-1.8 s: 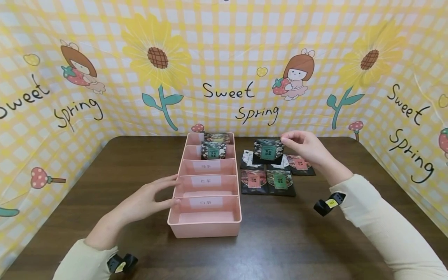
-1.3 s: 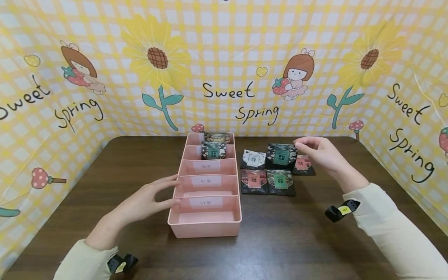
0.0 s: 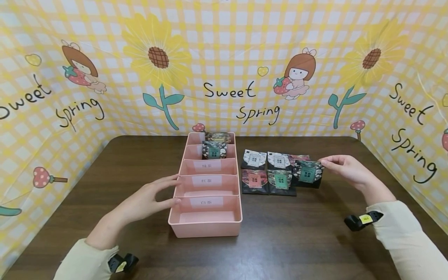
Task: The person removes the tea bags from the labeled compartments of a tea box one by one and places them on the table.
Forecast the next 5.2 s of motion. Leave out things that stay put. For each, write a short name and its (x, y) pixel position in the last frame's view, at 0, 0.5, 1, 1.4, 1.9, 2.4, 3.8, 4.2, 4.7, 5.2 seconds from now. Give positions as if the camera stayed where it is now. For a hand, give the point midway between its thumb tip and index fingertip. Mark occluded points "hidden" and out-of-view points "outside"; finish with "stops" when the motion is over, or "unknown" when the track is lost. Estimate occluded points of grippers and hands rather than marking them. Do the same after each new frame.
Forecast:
black tea bag with teal label: (307, 173) (312, 180) (309, 181) (307, 182) (308, 185) (306, 188) stops
right hand: (311, 162) (314, 168) (308, 168) (306, 169) (307, 172) (307, 167) (270, 141) (252, 129) (236, 117) (225, 125)

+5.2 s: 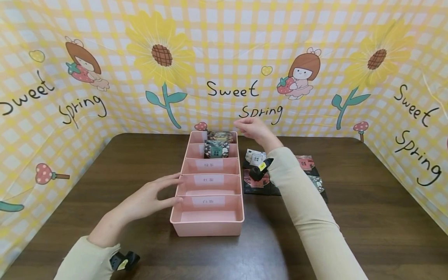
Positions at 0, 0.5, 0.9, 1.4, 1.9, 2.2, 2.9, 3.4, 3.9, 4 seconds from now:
black tea bag with teal label: (216, 149) (216, 149) (216, 149) (217, 149) (220, 148) (222, 145) (226, 135) (231, 135) (239, 137) (241, 138)
right hand: (227, 125) (221, 134) (220, 138) (221, 142) (223, 141) (223, 135) (230, 125) (236, 124) (244, 126) (246, 127)

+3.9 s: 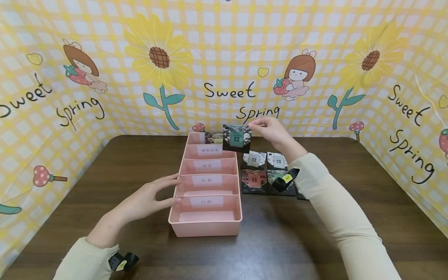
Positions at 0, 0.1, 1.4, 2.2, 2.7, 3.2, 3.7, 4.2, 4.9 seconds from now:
black tea bag with teal label: (237, 138) (238, 139) (256, 157) (259, 183) (260, 196) (259, 207) (258, 211) stops
right hand: (242, 127) (243, 127) (263, 146) (265, 171) (263, 183) (260, 188) (259, 192) (260, 192) (257, 181)

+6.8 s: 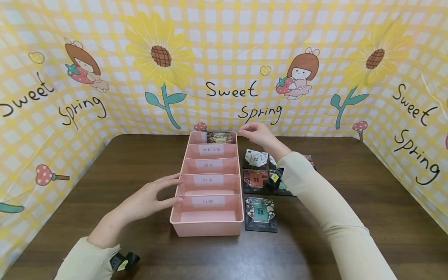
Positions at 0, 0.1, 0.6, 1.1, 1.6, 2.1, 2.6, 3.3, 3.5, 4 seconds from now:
black tea bag with yellow label: (221, 138) (221, 138) (221, 138) (221, 138) (220, 137) (221, 138) (223, 134) (225, 130) stops
right hand: (232, 132) (232, 132) (228, 134) (226, 134) (224, 135) (223, 136) (226, 128) (230, 119) (230, 119) (232, 122)

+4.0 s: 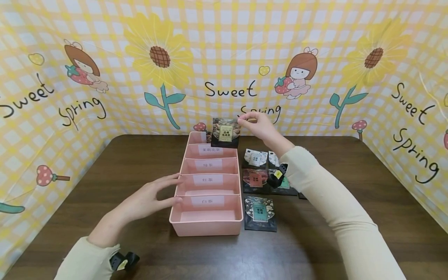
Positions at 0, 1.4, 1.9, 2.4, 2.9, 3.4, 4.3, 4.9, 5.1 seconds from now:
black tea bag with yellow label: (225, 132) (245, 144) (251, 149) (256, 153) (264, 158) (271, 165) (286, 186) (292, 207) (294, 211)
right hand: (231, 122) (251, 132) (258, 137) (262, 140) (271, 144) (278, 152) (293, 174) (293, 190) (292, 193)

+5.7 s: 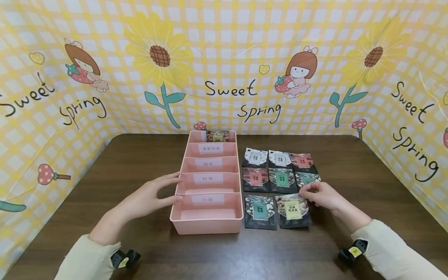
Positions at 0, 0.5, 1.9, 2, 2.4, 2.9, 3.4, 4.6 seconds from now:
right hand: (291, 192) (289, 184) (256, 136) (253, 135) (245, 127) (236, 122) (230, 124) (220, 132)

